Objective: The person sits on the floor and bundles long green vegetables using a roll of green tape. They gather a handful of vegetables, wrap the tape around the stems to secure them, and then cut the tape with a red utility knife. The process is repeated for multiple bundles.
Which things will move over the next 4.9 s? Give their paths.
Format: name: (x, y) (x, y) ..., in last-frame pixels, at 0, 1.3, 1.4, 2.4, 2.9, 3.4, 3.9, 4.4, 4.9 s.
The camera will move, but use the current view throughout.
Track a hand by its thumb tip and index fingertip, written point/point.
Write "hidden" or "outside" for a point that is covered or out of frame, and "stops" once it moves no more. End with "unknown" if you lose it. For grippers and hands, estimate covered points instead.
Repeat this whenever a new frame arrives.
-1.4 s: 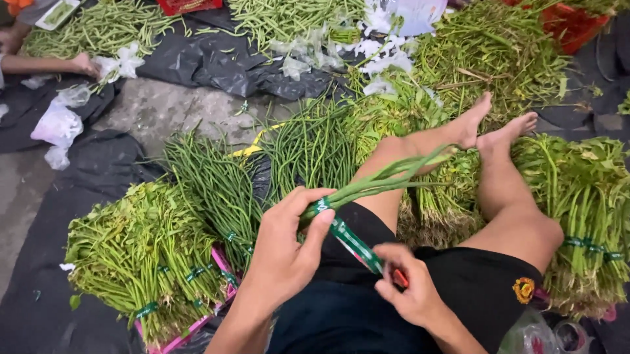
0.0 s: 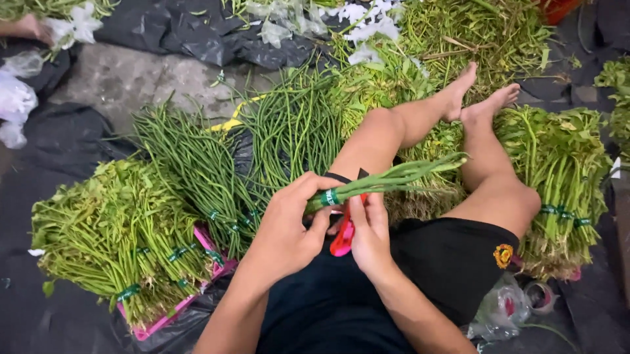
bundle of long green beans: (374, 183) (367, 181) (367, 180) (355, 182) (350, 180) (342, 167) (331, 161) (326, 157) (358, 173)
roll of green tape: hidden hidden hidden (320, 218) (318, 214) (315, 211) (331, 239) (346, 227) (341, 253)
red utility knife: (346, 228) (347, 232) (346, 231) (343, 252) (337, 256) (335, 255) (360, 260) (371, 257) (368, 257)
left hand: (323, 215)/(343, 193) (329, 199)/(342, 183) (328, 200)/(342, 184) (317, 195)/(330, 180) (315, 193)/(328, 180) (310, 186)/(319, 173) (299, 197)/(300, 176) (308, 199)/(312, 183) (311, 197)/(322, 185)
right hand: (355, 197)/(347, 192) (353, 201)/(342, 199) (353, 202)/(341, 200) (332, 211)/(338, 228) (326, 219)/(335, 235) (322, 223)/(333, 238) (351, 246)/(353, 248) (367, 248)/(376, 252) (364, 249)/(367, 253)

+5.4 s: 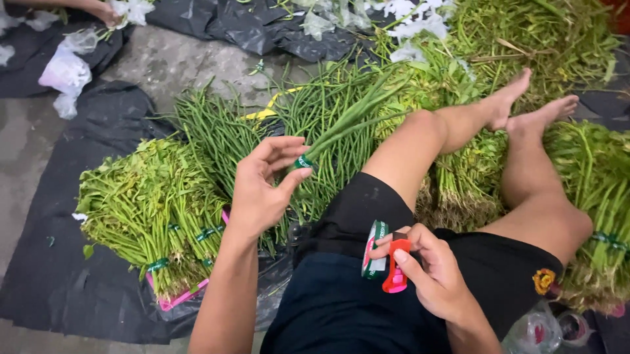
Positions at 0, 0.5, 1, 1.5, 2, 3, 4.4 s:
bundle of long green beans: (340, 130) (161, 89) (218, 150) (224, 160) stops
roll of green tape: (374, 249) (368, 246) (366, 242) (363, 248) (371, 256) (375, 263) (383, 264)
red utility knife: (397, 265) (394, 261) (393, 255) (390, 258) (406, 254) (417, 261) (424, 269)
left hand: (308, 176)/(302, 142) (169, 99)/(148, 71) (232, 200)/(236, 190) (295, 204)/(293, 202) (323, 192)/(315, 193) (345, 186)/(318, 194) (338, 173)/(333, 181)
right hand: (397, 254)/(408, 261) (400, 249)/(401, 253) (402, 244)/(404, 248) (400, 253)/(401, 254) (415, 255)/(410, 251) (424, 260)/(419, 252) (432, 270)/(425, 262)

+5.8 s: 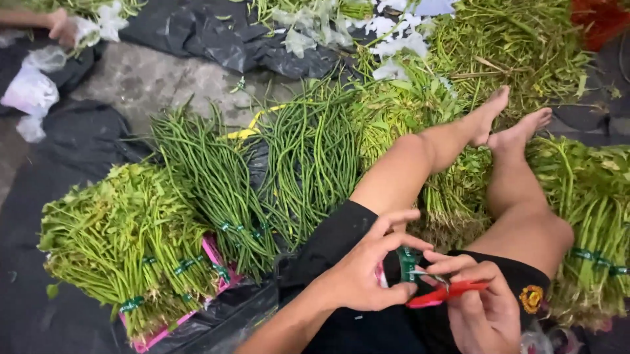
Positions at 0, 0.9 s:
roll of green tape: (399, 269) (417, 277)
left hand: (407, 289)/(423, 250) (413, 289)/(429, 278)
right hand: (468, 292)/(456, 281) (475, 267)/(469, 270)

